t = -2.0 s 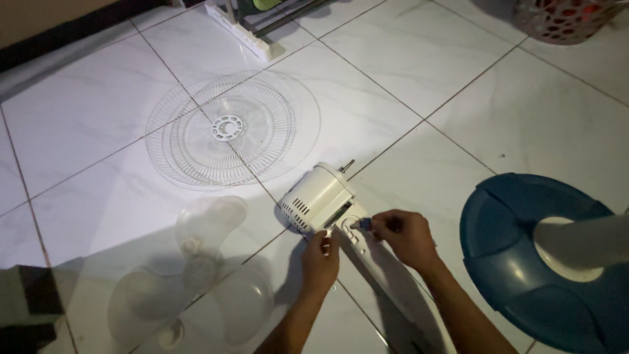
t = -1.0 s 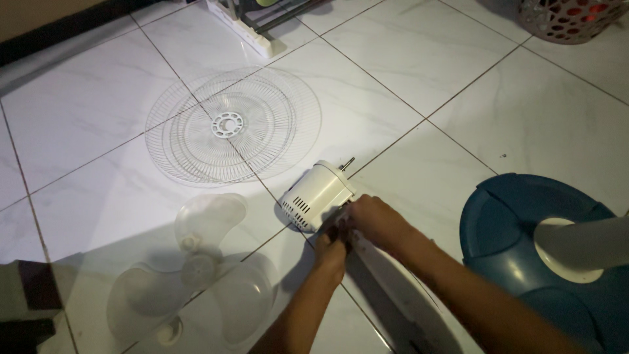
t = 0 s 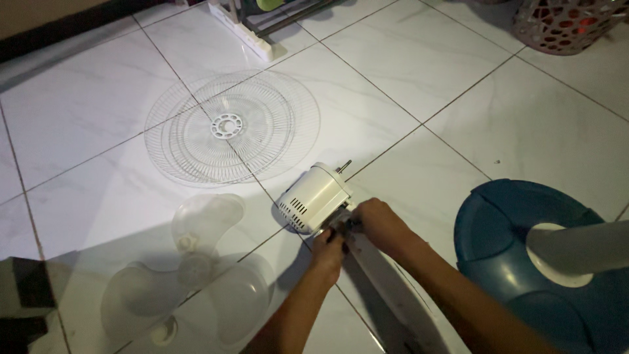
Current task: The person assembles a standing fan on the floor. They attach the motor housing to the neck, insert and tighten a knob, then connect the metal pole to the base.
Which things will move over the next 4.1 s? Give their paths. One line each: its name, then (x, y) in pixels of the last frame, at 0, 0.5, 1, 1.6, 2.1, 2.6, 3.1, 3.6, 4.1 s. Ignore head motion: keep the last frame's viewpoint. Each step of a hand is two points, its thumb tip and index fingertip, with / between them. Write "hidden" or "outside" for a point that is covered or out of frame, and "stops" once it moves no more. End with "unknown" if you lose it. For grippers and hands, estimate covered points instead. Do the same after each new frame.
left hand: (342, 228)/(347, 229) (338, 225)/(344, 227) (340, 227)/(346, 229) (339, 219)/(342, 220) (354, 214)/(345, 213) (328, 211)/(338, 214) (335, 217)/(341, 214) stops
right hand: (353, 228)/(357, 226) (345, 219)/(359, 223) (346, 223)/(352, 220) (352, 220)/(365, 235) (353, 219)/(357, 236) (360, 217)/(364, 207) (350, 220)/(358, 213) (346, 218)/(355, 215) (345, 220)/(361, 217)

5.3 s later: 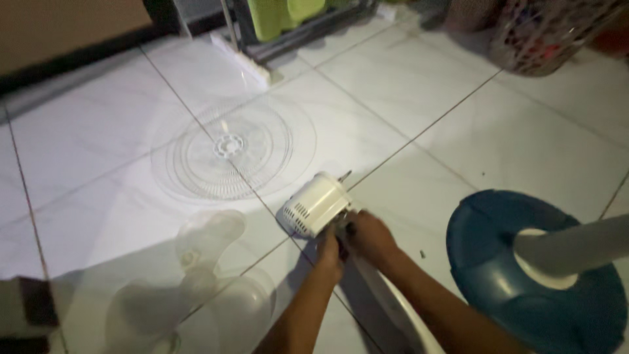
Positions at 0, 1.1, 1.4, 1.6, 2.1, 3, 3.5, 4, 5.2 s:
small blue knob: (350, 229) hidden hidden (346, 224) (348, 221) (360, 215) (356, 222) stops
left hand: (331, 223)/(341, 225) (326, 223)/(341, 220) (327, 226)/(341, 224) (327, 226)/(337, 231) (330, 228)/(339, 235) (324, 218)/(339, 220) (329, 216)/(348, 218) (338, 237)/(346, 236) (346, 237)/(347, 238)
right hand: (347, 232)/(353, 224) (336, 224)/(354, 219) (340, 225)/(356, 219) (340, 239)/(351, 217) (344, 258)/(349, 224) (348, 246)/(364, 211) (355, 237)/(361, 204) (365, 226)/(360, 214) (353, 225)/(357, 221)

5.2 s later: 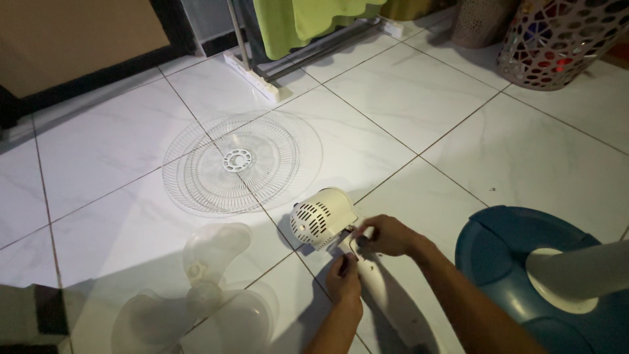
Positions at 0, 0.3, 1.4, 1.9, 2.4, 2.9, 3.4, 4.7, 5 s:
small blue knob: (363, 240) (366, 237) (370, 245) (370, 240) (376, 233) (374, 230) (365, 243) (339, 262) (344, 262)
left hand: (352, 255)/(353, 256) (353, 256)/(353, 254) (354, 254)/(357, 256) (335, 240)/(352, 240) (338, 240)/(351, 240) (341, 237)/(349, 239) (335, 254)/(346, 260) (347, 257)/(343, 255) (347, 259)/(344, 256)
right hand: (359, 243)/(363, 239) (357, 248)/(358, 232) (358, 238)/(372, 234) (360, 240)/(370, 230) (360, 239)/(374, 232) (365, 235)/(374, 229) (369, 247)/(368, 231) (362, 262)/(371, 232) (363, 264)/(371, 235)

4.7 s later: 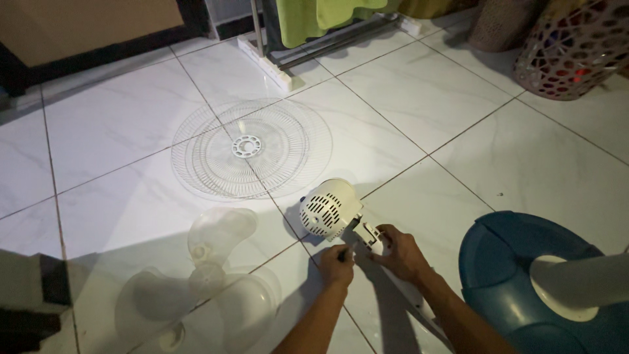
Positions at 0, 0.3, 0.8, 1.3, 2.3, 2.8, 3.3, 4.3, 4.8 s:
small blue knob: (343, 256) (348, 256) (346, 255) (348, 253) (352, 253) (352, 251) (355, 252) (356, 253) (358, 257)
left hand: (351, 252)/(347, 250) (351, 254)/(348, 251) (355, 247)/(351, 245) (356, 247)/(353, 243) (359, 249)/(358, 245) (350, 257)/(346, 251) (347, 247)/(358, 259) stops

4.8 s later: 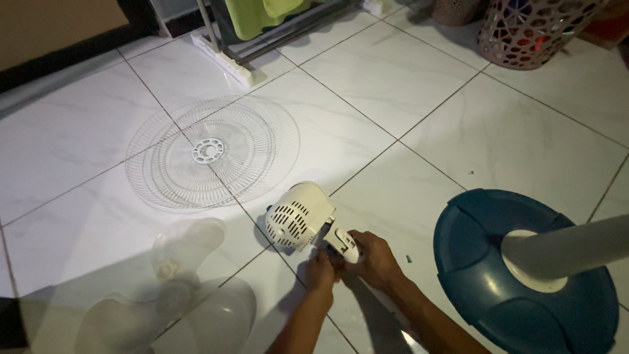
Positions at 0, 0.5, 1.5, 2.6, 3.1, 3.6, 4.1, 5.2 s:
white fan motor housing with neck: (328, 234) (329, 234) (327, 247) (322, 247) (321, 246) (320, 245) (320, 239) (328, 231)
left hand: (323, 249)/(332, 257) (328, 243)/(327, 255) (323, 236)/(321, 239) (312, 246)/(318, 250) (316, 244)/(317, 247) (313, 243)/(323, 246) (313, 236)/(316, 241) (325, 250)/(327, 247)
right hand: (339, 264)/(344, 237) (341, 264)/(346, 236) (338, 271)/(349, 249) (346, 276)/(347, 240) (343, 275)/(346, 240) (339, 275)/(343, 239) (340, 275)/(344, 239) (337, 268)/(343, 241)

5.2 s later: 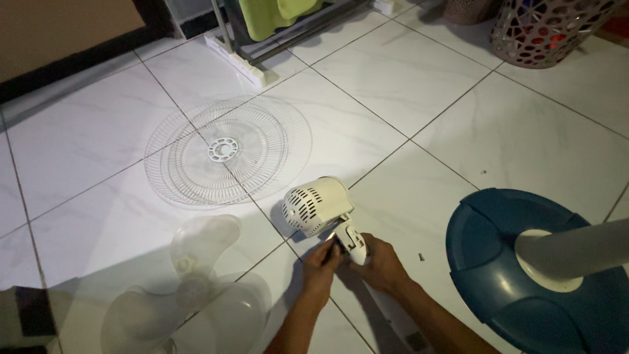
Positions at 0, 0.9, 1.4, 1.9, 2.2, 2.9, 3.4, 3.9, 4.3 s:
small metal fastener: hidden hidden hidden hidden hidden (324, 291) (360, 228) (359, 229) hidden
left hand: (336, 246)/(338, 243) (328, 243)/(333, 242) (329, 245)/(337, 247) (366, 239)/(333, 238) (360, 240)/(333, 235) (346, 237)/(344, 240) (364, 254)/(353, 244) (372, 258)/(352, 243) (372, 258)/(356, 243)
right hand: (349, 264)/(354, 238) (350, 267)/(354, 241) (348, 266)/(354, 241) (347, 261)/(359, 248) (348, 265)/(354, 252) (322, 316)/(326, 312) (363, 233)/(364, 228) (359, 232)/(365, 234) (357, 215)/(372, 240)

